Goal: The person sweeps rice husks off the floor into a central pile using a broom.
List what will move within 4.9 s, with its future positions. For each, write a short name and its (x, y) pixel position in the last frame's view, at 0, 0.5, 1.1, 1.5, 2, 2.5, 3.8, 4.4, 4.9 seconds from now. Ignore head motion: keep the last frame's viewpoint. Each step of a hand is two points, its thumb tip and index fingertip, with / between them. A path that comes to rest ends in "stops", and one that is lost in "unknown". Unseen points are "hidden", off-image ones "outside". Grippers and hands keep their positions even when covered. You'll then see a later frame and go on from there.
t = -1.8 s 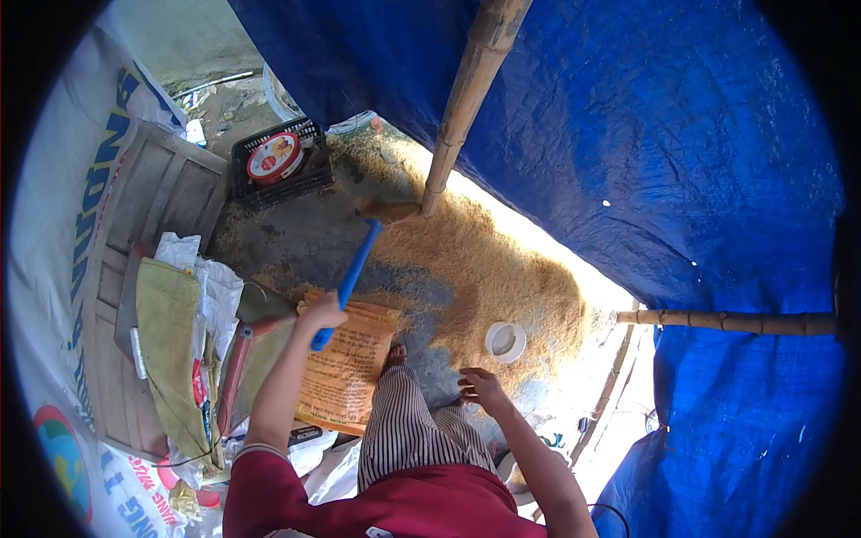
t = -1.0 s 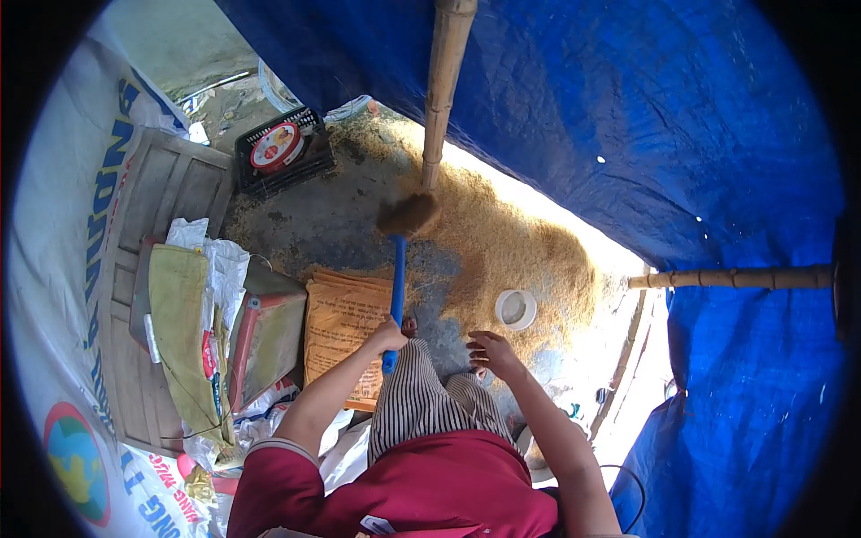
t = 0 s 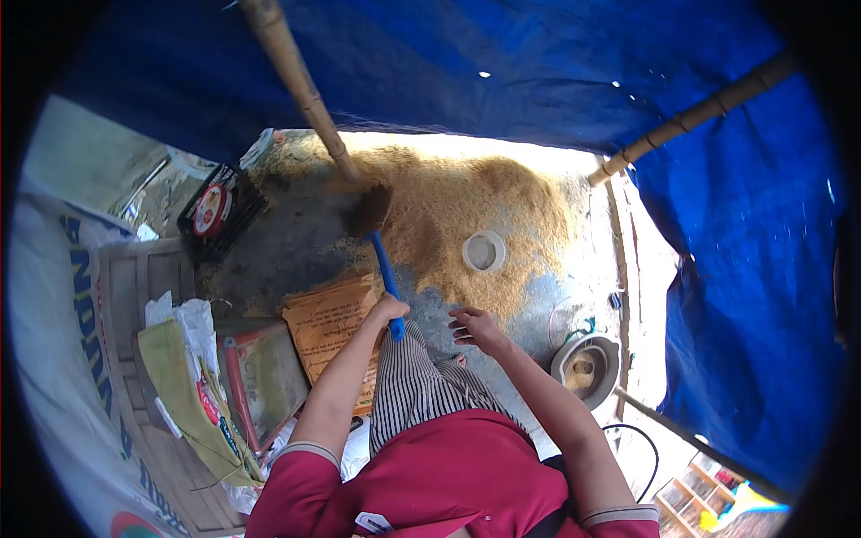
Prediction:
blue-handled broom: (382, 258) (470, 303) (501, 329) (373, 298) (454, 334) (437, 306) (329, 261) (312, 222) (361, 249)
left hand: (403, 309)/(393, 301) (475, 364)/(462, 349) (468, 395)/(459, 368) (370, 342)/(367, 341) (452, 381)/(448, 382) (473, 343)/(471, 340) (362, 235)/(369, 238) (350, 220)/(352, 226) (398, 231)/(403, 235)
right hand: (459, 316)/(451, 315) (518, 362)/(509, 358) (535, 365)/(527, 361) (526, 365)/(516, 360) (527, 367)/(516, 364) (495, 362)/(486, 362) (453, 314)/(451, 313) (445, 304)/(444, 305) (466, 295)/(464, 295)

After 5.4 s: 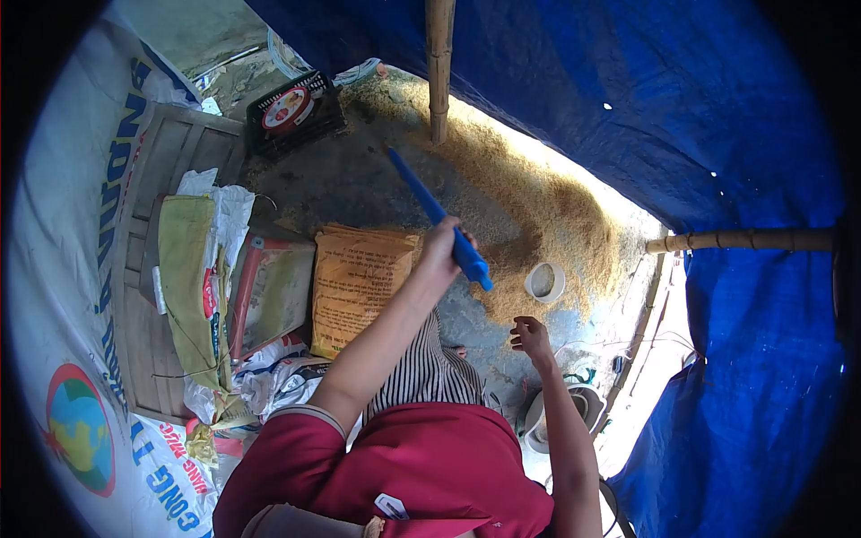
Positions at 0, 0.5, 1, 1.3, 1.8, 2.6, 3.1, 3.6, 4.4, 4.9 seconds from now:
blue-handled broom: (428, 202) (475, 259) (466, 275) (445, 299) (464, 308) (405, 248) (405, 204) (436, 266) (524, 390) (478, 376)
left hand: (458, 218)/(456, 225) (511, 262)/(509, 264) (490, 297)/(486, 298) (479, 308)/(475, 309) (467, 339)/(463, 340) (368, 262)/(362, 262) (352, 227)/(352, 225) (399, 288)/(391, 288) (508, 415)/(509, 415) (458, 414)/(462, 411)
right hand: (520, 323)/(515, 320) (530, 373)/(526, 369) (533, 395)/(529, 389) (536, 414)/(532, 408) (532, 410)/(526, 405) (516, 364)/(512, 361) (505, 356)/(502, 354) (496, 358)/(495, 353) (523, 423)/(518, 421) (481, 403)/(480, 406)

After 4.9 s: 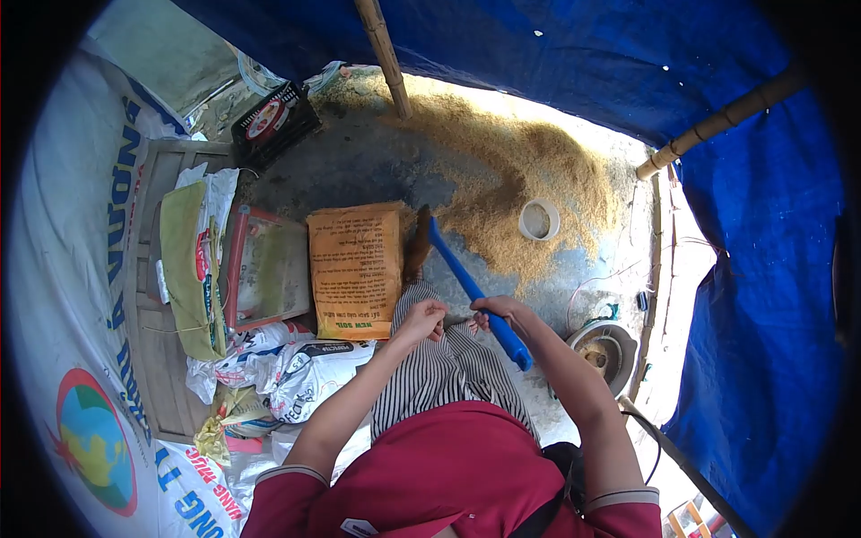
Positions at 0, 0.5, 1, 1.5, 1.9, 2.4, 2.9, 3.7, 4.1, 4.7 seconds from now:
blue-handled broom: (460, 273) (457, 238) (470, 225) (457, 225) (431, 244) (431, 254) (444, 254) (477, 250) (436, 241) (390, 220)
left hand: (442, 312)/(447, 311) (431, 295)/(434, 294) (417, 289)/(419, 289) (446, 280)/(451, 293) (451, 296)/(453, 299) (438, 295)/(428, 288) (441, 287)/(436, 277) (446, 292)/(446, 285) (429, 287)/(438, 290) (430, 270)/(442, 280)
right hand: (471, 305)/(471, 311) (462, 289)/(465, 290) (465, 279)/(468, 278) (444, 265)/(449, 266) (431, 279)/(435, 284) (438, 290)/(439, 295) (450, 291)/(452, 295) (470, 285)/(473, 289) (435, 273)/(433, 279) (423, 282)/(421, 273)

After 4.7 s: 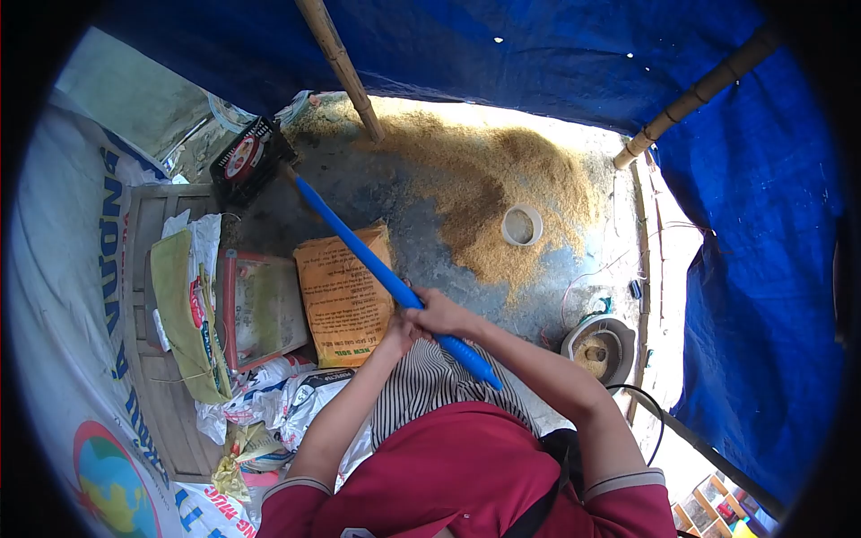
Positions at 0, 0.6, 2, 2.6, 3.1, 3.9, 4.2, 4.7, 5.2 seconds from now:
blue-handled broom: (367, 258) (410, 260) (312, 134) (245, 197) (243, 207) (250, 197) (273, 210) (256, 222) (262, 198)
left hand: (414, 298)/(427, 306) (470, 300)/(477, 299) (345, 149)/(346, 157) (266, 190)/(269, 192) (258, 211)/(259, 215) (269, 203)/(270, 211) (293, 196)/(297, 201) (277, 215)/(278, 220) (285, 201)/(286, 206)
right hand: (406, 314)/(404, 305) (510, 351)/(493, 316) (331, 175)/(341, 173) (287, 152)/(298, 162) (336, 158)/(340, 167) (350, 157)/(353, 166) (346, 170)/(350, 178) (354, 179)/(358, 187) (362, 179)/(365, 186)

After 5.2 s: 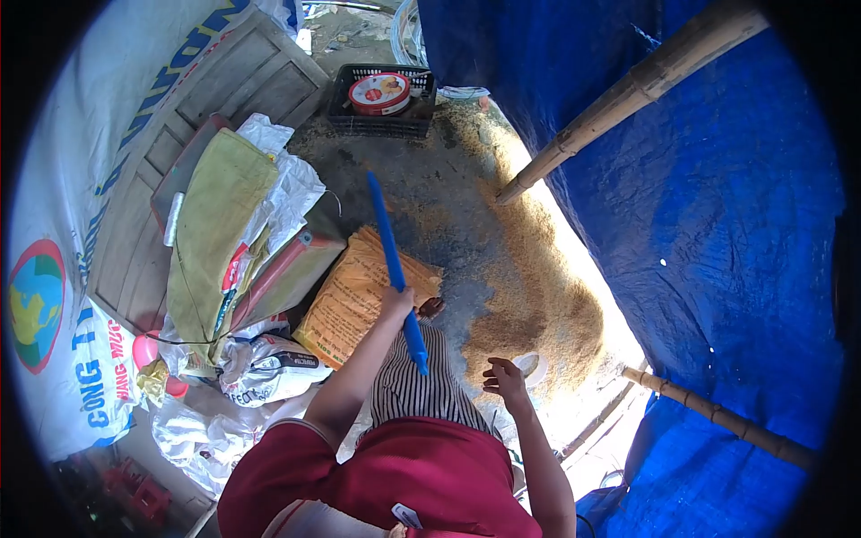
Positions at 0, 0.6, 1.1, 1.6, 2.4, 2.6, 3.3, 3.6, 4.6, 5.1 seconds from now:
blue-handled broom: (390, 252) (415, 255) (403, 236) (473, 309) (511, 328) (493, 280) (487, 246) (469, 253) (472, 262) (540, 314)
left hand: (411, 285)/(408, 291) (435, 270)/(435, 276) (409, 273)/(406, 272) (428, 345)/(422, 333) (463, 349)/(458, 337) (442, 322)/(439, 304) (470, 279)/(467, 279) (442, 289)/(440, 290) (445, 310)/(443, 303) (484, 340)/(484, 317)
right hand: (496, 365)/(490, 361) (506, 373)/(499, 370) (509, 377)/(504, 374) (514, 385)/(510, 381) (519, 389)/(518, 384) (519, 394)/(519, 390) (519, 402)/(518, 398) stops

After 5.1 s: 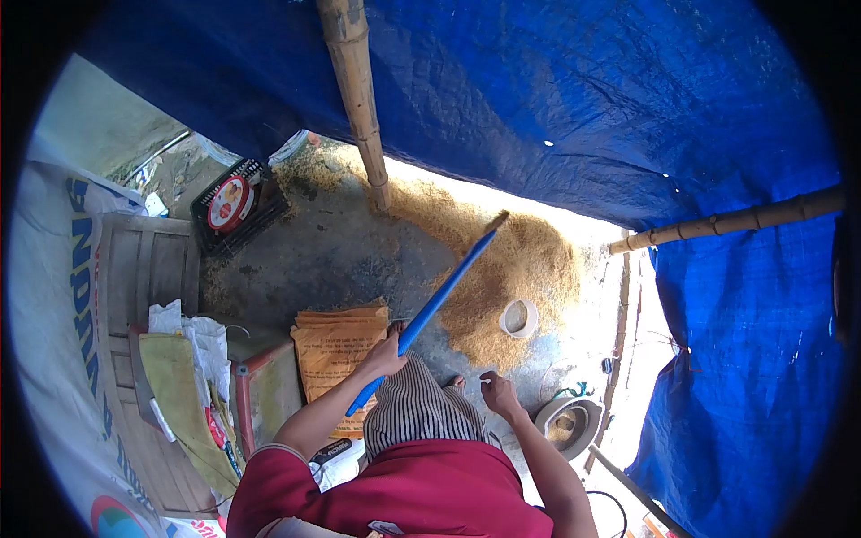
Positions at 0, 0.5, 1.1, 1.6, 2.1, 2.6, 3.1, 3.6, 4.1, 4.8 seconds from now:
blue-handled broom: (440, 296) (413, 188) (424, 210) (419, 211) (457, 282) (457, 249) (405, 185) (414, 186) (441, 206) (431, 233)
left hand: (404, 357)/(395, 335) (407, 227)/(398, 213) (404, 247)/(400, 244) (420, 249)/(418, 247) (417, 331)/(416, 318) (423, 310)/(419, 294) (427, 213)/(424, 215) (427, 205)/(422, 209) (455, 232)/(453, 235) (439, 276)/(435, 275)
right hand: (485, 384)/(484, 377) (486, 392)/(486, 386) (489, 394)/(488, 389) (493, 405)/(493, 398) (487, 395)/(486, 390) (495, 404)/(494, 400) (489, 407)/(488, 402) (490, 402)/(488, 398) (489, 409)/(488, 405) (490, 411)/(488, 406)

